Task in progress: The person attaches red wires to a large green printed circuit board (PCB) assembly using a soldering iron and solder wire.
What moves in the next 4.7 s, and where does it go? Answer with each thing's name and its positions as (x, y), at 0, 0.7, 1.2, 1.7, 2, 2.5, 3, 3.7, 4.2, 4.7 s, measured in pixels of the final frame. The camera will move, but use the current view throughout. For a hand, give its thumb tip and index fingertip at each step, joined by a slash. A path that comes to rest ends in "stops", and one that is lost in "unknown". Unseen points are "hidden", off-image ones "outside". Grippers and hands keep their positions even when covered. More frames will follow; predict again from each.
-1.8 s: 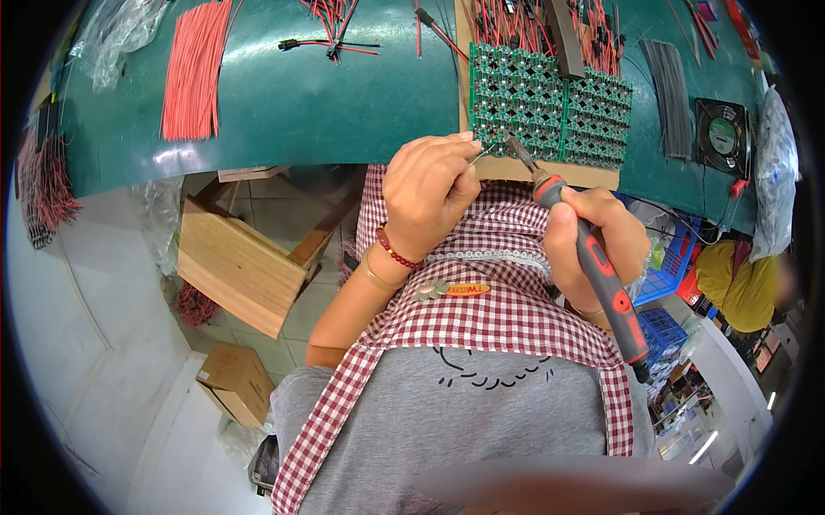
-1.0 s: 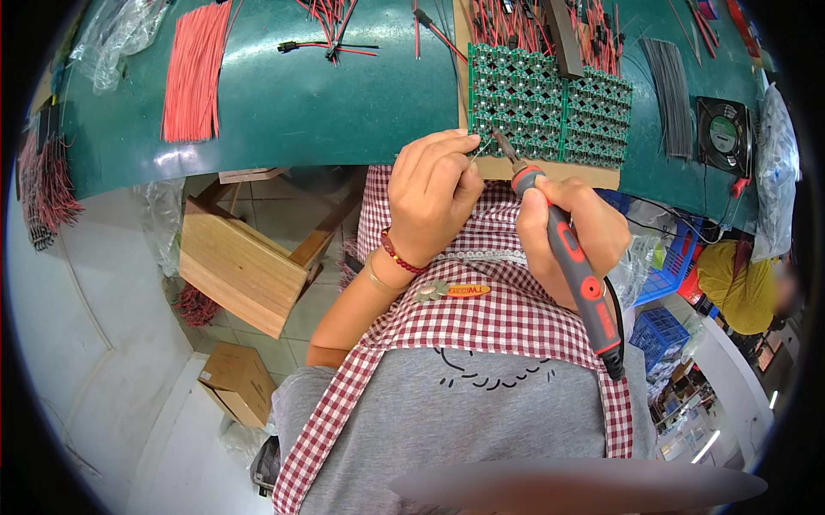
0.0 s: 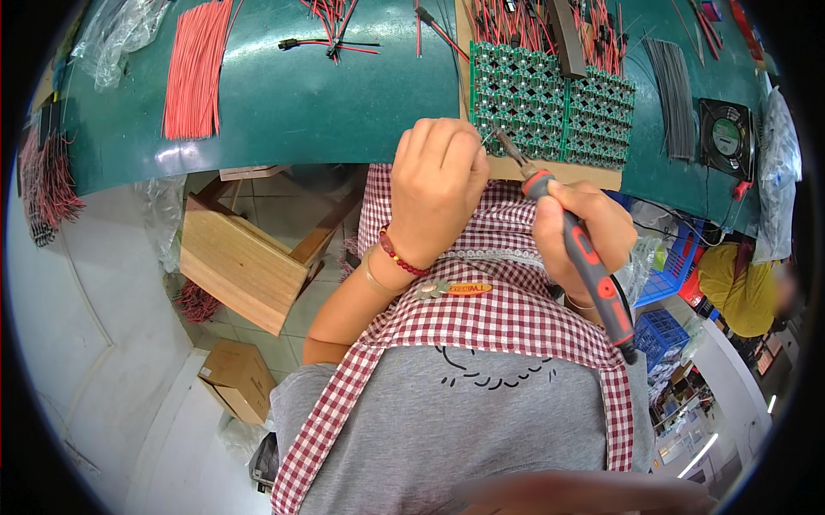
gray and red soldering iron: (575, 233) (573, 240) (603, 255) (569, 234) (605, 247) (744, 260) (743, 166) (739, 163) (741, 153) (743, 166)
left hand: (472, 152)/(471, 147) (465, 154)/(465, 153) (464, 150)/(465, 151) (467, 152)/(467, 151) (461, 154)/(463, 153) (431, 161)/(435, 162) (415, 166)/(417, 170) (410, 164)/(409, 167) (415, 161)/(415, 166) (417, 160)/(416, 163)
right hand: (542, 203)/(556, 196) (539, 205)/(552, 193) (567, 211)/(580, 205) (539, 195)/(549, 191) (575, 208)/(588, 204) (756, 249)/(752, 237) (743, 146)/(737, 147) (742, 162)/(737, 159) (744, 144)/(739, 145) (747, 157)/(743, 157)

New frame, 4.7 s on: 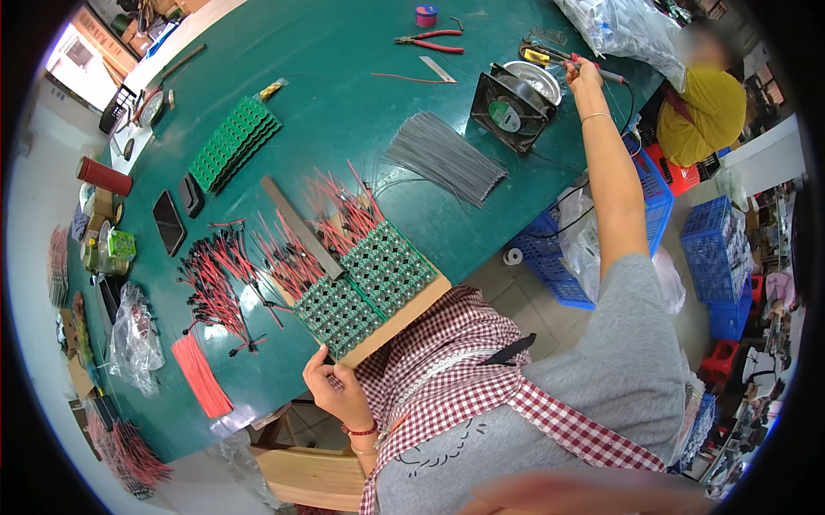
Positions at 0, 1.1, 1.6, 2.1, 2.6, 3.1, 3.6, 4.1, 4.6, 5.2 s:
gray and red soldering iron: (583, 64) (416, 366) (408, 363) (401, 369) (407, 365) (399, 365) (396, 366) (402, 369) (427, 366) (422, 371)
thin silver solder wire: hidden (349, 353) (351, 349) (352, 348) (352, 344) (345, 336) (346, 339) (346, 341) (357, 351) (359, 347)
left hand: (336, 368)/(335, 371) (347, 359)/(342, 366) (349, 355)/(344, 362) (350, 355)/(346, 362) (351, 353)/(345, 358) (346, 345)/(340, 350) (345, 345)/(339, 348) (348, 353)/(340, 357) (358, 361)/(350, 363) (358, 355)/(352, 361)
right hand: (576, 54)/(575, 60) (398, 359)/(383, 352) (395, 357)/(378, 351) (386, 360)/(370, 355) (390, 355)/(376, 350) (383, 357)/(369, 352) (379, 358)/(367, 352) (384, 360)/(374, 353) (414, 368)/(405, 355) (404, 365)/(394, 359)

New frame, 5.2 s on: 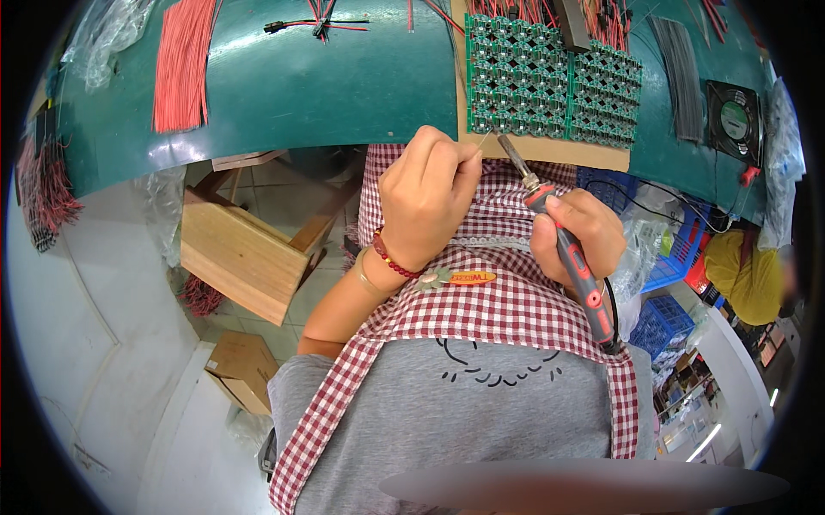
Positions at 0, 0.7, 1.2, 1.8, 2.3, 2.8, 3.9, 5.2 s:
gray and red soldering iron: (567, 241) (576, 242) (572, 239) (577, 237) (579, 241) (580, 238) (592, 217) (591, 222)
thin silver solder wire: (483, 142) (488, 146) (484, 141) (497, 141) (499, 145) (504, 141) (497, 121) (502, 118)
left hand: (466, 149)/(462, 152) (466, 156)/(464, 155) (468, 150)/(463, 150) (486, 147)/(478, 146) (483, 148)/(478, 149) (493, 146)/(486, 145) (476, 123)/(467, 125) (483, 122)/(484, 120)
right hand: (537, 212)/(551, 201) (547, 220)/(563, 207) (543, 217)/(558, 204) (549, 212)/(563, 200) (550, 213)/(565, 202) (551, 210)/(566, 200) (557, 187)/(572, 172) (559, 190)/(575, 178)

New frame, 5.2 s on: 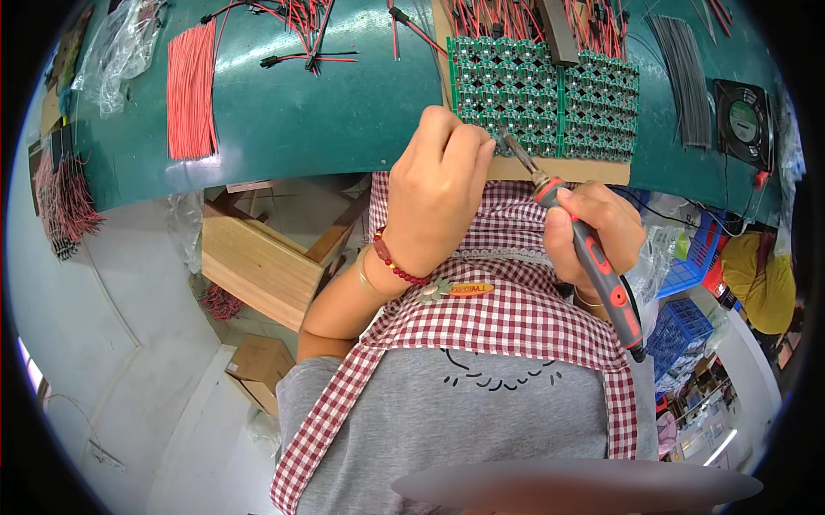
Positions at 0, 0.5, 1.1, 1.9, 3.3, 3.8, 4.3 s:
gray and red soldering iron: (584, 239) (597, 217) (593, 221) (611, 207) (600, 204) (592, 207) (593, 213)
thin silver solder wire: (496, 136) (486, 119) (491, 117) (487, 105) (484, 110) (487, 108) (493, 108)
left hand: (478, 142)/(477, 140) (466, 126)/(461, 129) (475, 126)/(467, 129) (462, 110)/(457, 112) (466, 122)/(458, 119) (466, 118)/(462, 117) (474, 116)/(471, 116)
right hand: (553, 208)/(566, 196) (561, 179)/(575, 169) (557, 183)/(570, 170) (571, 168)/(583, 155) (563, 168)/(573, 156) stops

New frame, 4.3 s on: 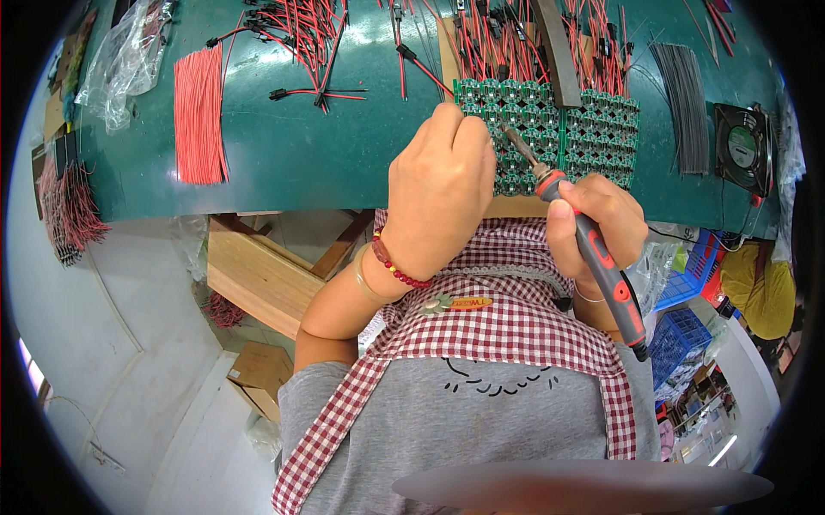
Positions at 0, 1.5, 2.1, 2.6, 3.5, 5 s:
gray and red soldering iron: (588, 237) (601, 216) (599, 214) (623, 228) (587, 223) (590, 214)
thin silver solder wire: (498, 135) (499, 114) (500, 112) (495, 114) (505, 113) (503, 110)
left hand: (479, 142)/(476, 143) (480, 118)/(477, 118) (489, 118)/(482, 117) (479, 124)/(472, 120) (489, 118)/(479, 121) (489, 118)/(477, 122)
right hand: (557, 198)/(567, 188) (560, 178)/(573, 165) (562, 175)/(574, 165) (591, 188)/(605, 181) (556, 182)/(566, 169) (558, 176)/(569, 164)

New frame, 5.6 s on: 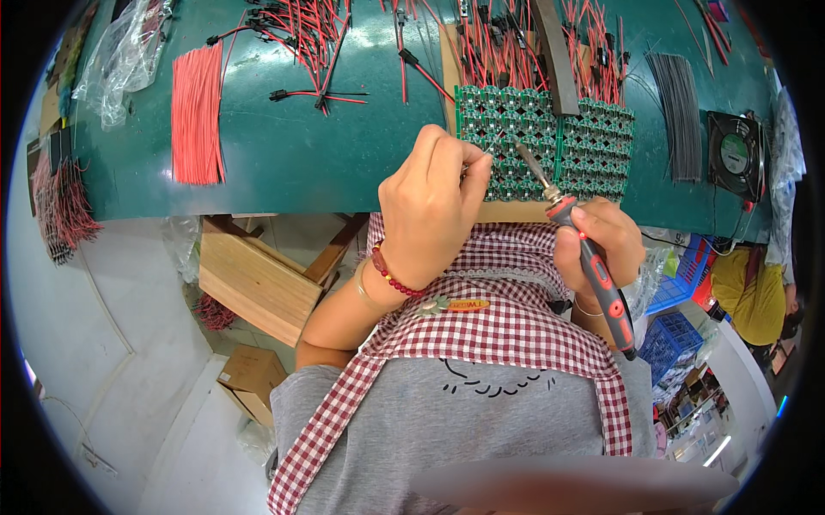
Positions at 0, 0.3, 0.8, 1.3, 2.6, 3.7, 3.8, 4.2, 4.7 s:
gray and red soldering iron: (588, 250) (575, 243) (572, 241) (587, 250) (583, 264) (578, 279) (574, 274) (568, 277) (556, 271)
thin silver solder wire: (495, 151) (498, 149) (498, 146) (491, 142) (501, 165) (496, 188) (498, 183) stops
left hand: (477, 158)/(466, 161) (479, 155)/(471, 160) (480, 152)/(472, 158) (479, 156)/(472, 155) (482, 168)/(475, 169) (481, 190)/(470, 194) (481, 187)/(471, 193) stops
right hand: (559, 222)/(576, 209) (547, 213)/(562, 202) (545, 214)/(559, 202) (557, 223)/(574, 212) (553, 238)/(568, 225) (551, 254)/(566, 242) (546, 251)/(561, 238) (544, 252)/(557, 242) (537, 247)/(545, 239)

